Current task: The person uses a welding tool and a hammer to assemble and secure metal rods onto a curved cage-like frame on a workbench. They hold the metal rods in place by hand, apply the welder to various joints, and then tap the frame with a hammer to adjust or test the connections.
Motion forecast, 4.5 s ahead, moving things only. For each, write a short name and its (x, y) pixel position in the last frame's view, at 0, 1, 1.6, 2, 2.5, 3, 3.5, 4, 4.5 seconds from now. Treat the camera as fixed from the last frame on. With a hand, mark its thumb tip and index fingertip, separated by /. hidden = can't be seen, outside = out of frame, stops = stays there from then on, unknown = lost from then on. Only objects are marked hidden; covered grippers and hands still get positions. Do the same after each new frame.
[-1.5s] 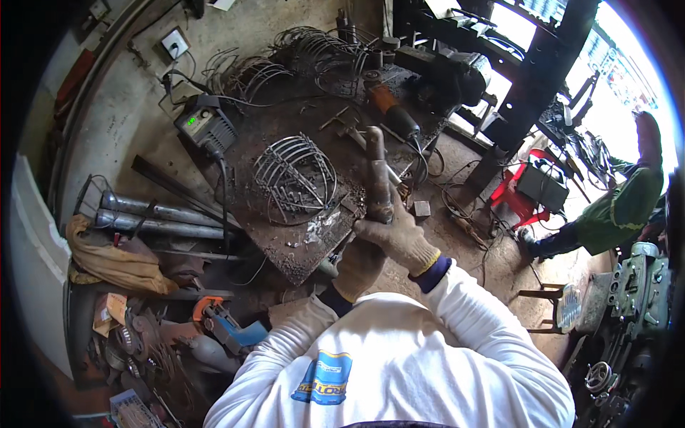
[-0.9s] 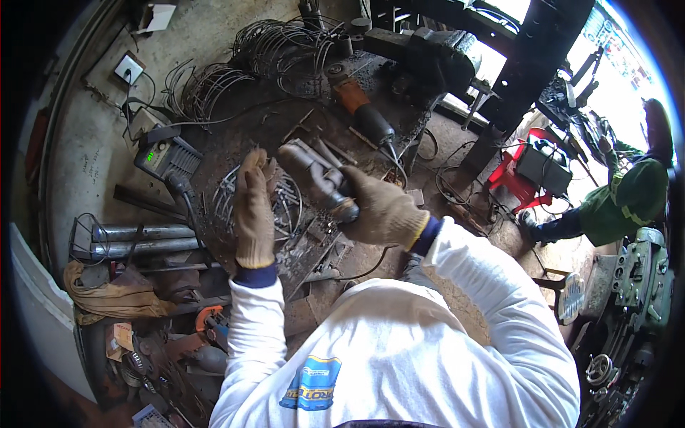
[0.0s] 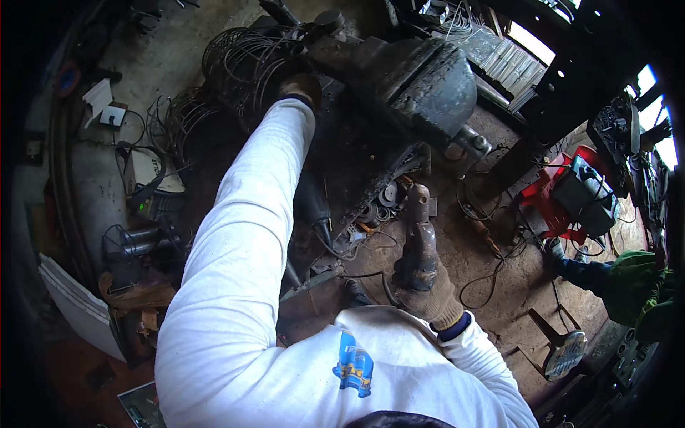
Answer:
welding electrode holder: (420, 238) (421, 246) (421, 233) (397, 221) (368, 222) (357, 228) (350, 231) (350, 239) (323, 243)
welding electrode stick: hidden hidden (260, 53) (261, 103) (275, 212) (269, 224) (264, 232) (256, 246) (236, 196)
left hand: (310, 89)/(309, 87) (309, 94)/(309, 88) (238, 42)/(243, 41) (245, 110)/(261, 95) (257, 227)/(273, 218) (254, 238)/(264, 224) (254, 248)/(255, 235) (244, 255)/(242, 236) (181, 303)/(177, 289)
right hand: (385, 286)/(408, 238) (396, 288)/(412, 242) (395, 284)/(408, 231) (384, 282)/(384, 238) (362, 289)/(353, 256) (354, 294)/(348, 262) (355, 286)/(345, 257) (361, 308)/(345, 254) (325, 297)/(328, 251)

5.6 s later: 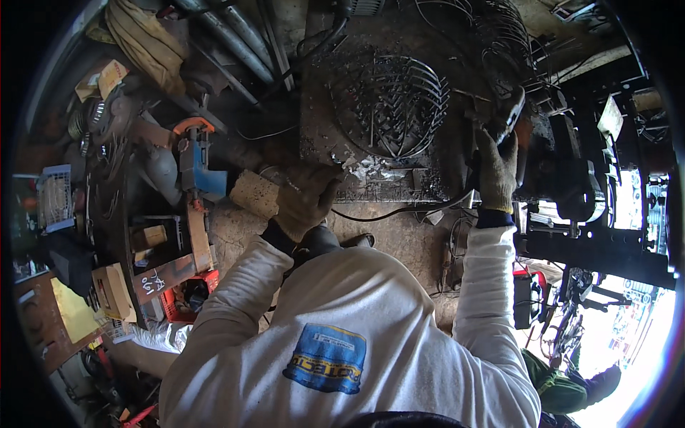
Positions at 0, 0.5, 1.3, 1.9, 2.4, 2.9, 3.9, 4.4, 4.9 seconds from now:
welding electrode holder: (503, 123) (507, 129) (510, 123) (522, 137) (546, 195) (543, 183) (477, 186) (501, 190) (545, 167)
welding electrode stick: (471, 94) (476, 89) (483, 82) (489, 85) (502, 97) (485, 93) (445, 110) (473, 105) (529, 107)
left hand: (338, 180)/(340, 170) (344, 192)/(350, 179) (340, 195)/(345, 183) (341, 192)/(345, 180) (338, 180)/(340, 167) (349, 147)/(357, 114) (433, 105)/(427, 113) (409, 18)/outside (332, 164)/(333, 146)
right hand: (484, 131)/(496, 124) (485, 131)/(493, 129) (477, 132)/(505, 132) (503, 143)/(515, 138) (542, 227)/(550, 187) (537, 231)/(532, 186) (433, 241)/(480, 186) (460, 230)/(492, 191) (508, 165)/(546, 168)

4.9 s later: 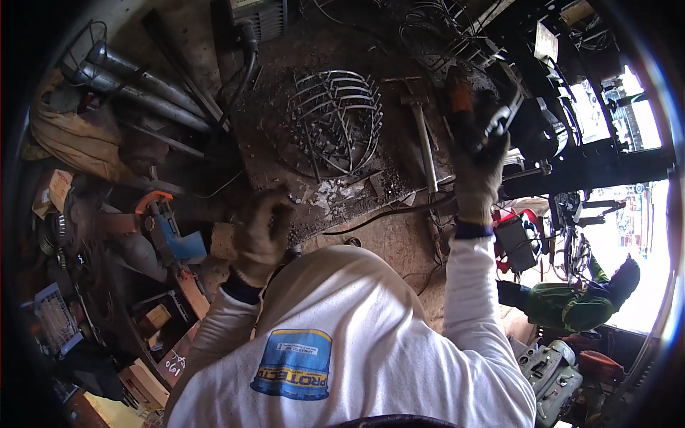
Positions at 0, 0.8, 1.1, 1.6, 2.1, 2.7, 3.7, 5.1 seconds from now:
welding electrode holder: (495, 126) (466, 102) (456, 94) (455, 90) (454, 101) (453, 98) (492, 148) (143, 239)
welding electrode stick: (460, 73) hidden hidden hidden hidden hidden (406, 60) (163, 104)
left hand: (288, 206)/(283, 189) (307, 215)/(306, 200) (310, 218)/(309, 199) (309, 218)/(309, 200) (308, 217)/(307, 202) (311, 217)/(310, 200) (303, 154)/(327, 163) (215, 260)/(203, 246)
right hand: (458, 139)/(496, 126) (424, 117)/(456, 97) (422, 112)/(458, 97) (419, 112)/(449, 95) (430, 109)/(443, 108) (426, 116)/(453, 105) (459, 198)/(482, 158) (315, 187)/(324, 136)

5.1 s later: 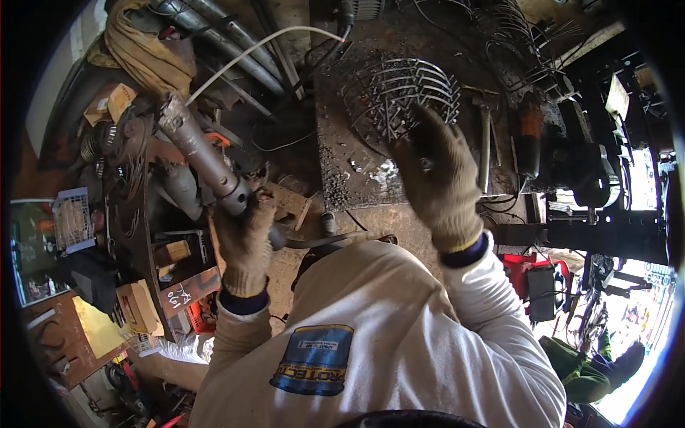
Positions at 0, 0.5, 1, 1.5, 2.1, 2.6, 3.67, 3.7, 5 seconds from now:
welding electrode holder: (203, 155) (227, 134) (300, 90) (345, 91) (354, 102) (252, 93) (235, 143) (236, 142) (343, 97)
welding electrode stick: (262, 42) (302, 70) (384, 35) (419, 53) (432, 73) (349, 35) (313, 97) (313, 97) (432, 68)
short dark metal rod: (387, 118) (392, 127) (403, 127) (401, 120) stops
left hand: (268, 195)/(259, 181) (250, 178)/(253, 162) (305, 138)/(321, 121) (343, 137)/(360, 122) (345, 157)/(352, 142) (271, 144)/(281, 128) (251, 185)/(256, 168) (252, 185)/(256, 168) (338, 149)/(349, 129)
right hand: (390, 152)/(409, 110) (413, 144)/(418, 130) (422, 183)/(425, 164) (417, 175)/(416, 144) (412, 190)/(415, 151) (410, 190)/(415, 152) (412, 188)/(416, 152) (412, 188)/(415, 152) (406, 189)/(413, 154)

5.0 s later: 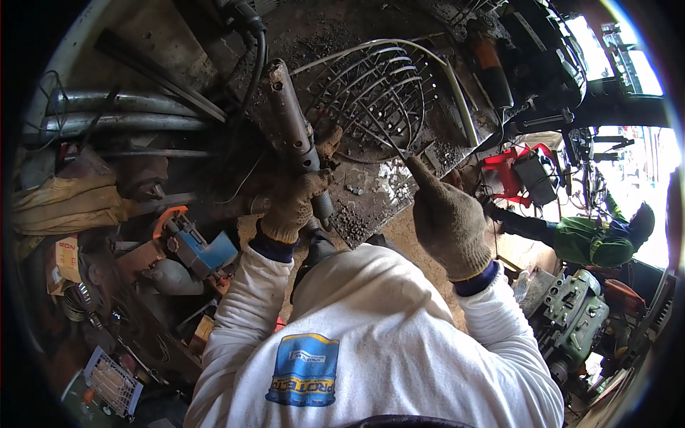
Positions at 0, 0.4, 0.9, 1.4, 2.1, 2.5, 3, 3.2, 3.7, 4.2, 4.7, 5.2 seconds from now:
welding electrode holder: (292, 120) (305, 125) (289, 137) (212, 226) (211, 231) (213, 229) (219, 226) (218, 225) (223, 224) (220, 220) (214, 217) (188, 230)
welding electrode stick: (380, 42) (388, 52) (372, 53) (264, 128) (257, 134) (260, 134) (266, 134) (265, 134) (268, 136) (272, 132) (270, 130) (230, 125)
left hand: (320, 180)/(318, 151) (334, 186)/(331, 172) (325, 197)/(320, 187) (262, 259)/(250, 238) (240, 242)/(248, 231) (264, 257)/(254, 239) (265, 256)/(256, 236) (270, 256)/(256, 236) (264, 257)/(257, 234) (270, 251)/(264, 232) (267, 255)/(260, 245) (243, 260)/(230, 242)

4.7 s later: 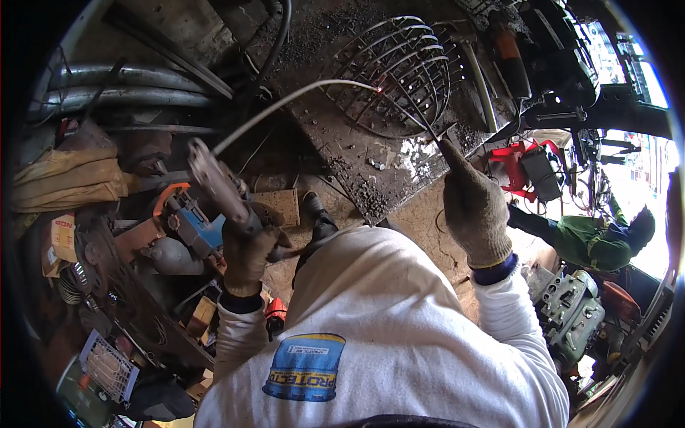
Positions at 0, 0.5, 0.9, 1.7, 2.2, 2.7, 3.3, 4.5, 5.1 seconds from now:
welding electrode holder: (223, 188) (194, 202) (222, 200) (230, 192) (229, 189) (224, 207) (223, 197) (230, 187) (214, 191)
welding electrode stick: (288, 98) (247, 90) (283, 105) (290, 101) (288, 101) (291, 117) (283, 102) (289, 100) (269, 97)
left hand: (279, 231)/(271, 220) (253, 235)/(240, 215) (276, 233)/(264, 213) (280, 225)/(274, 207) (280, 220)/(267, 207) (279, 238)/(273, 221) (276, 227)/(269, 210) (280, 223)/(272, 206) (272, 223)/(265, 210)

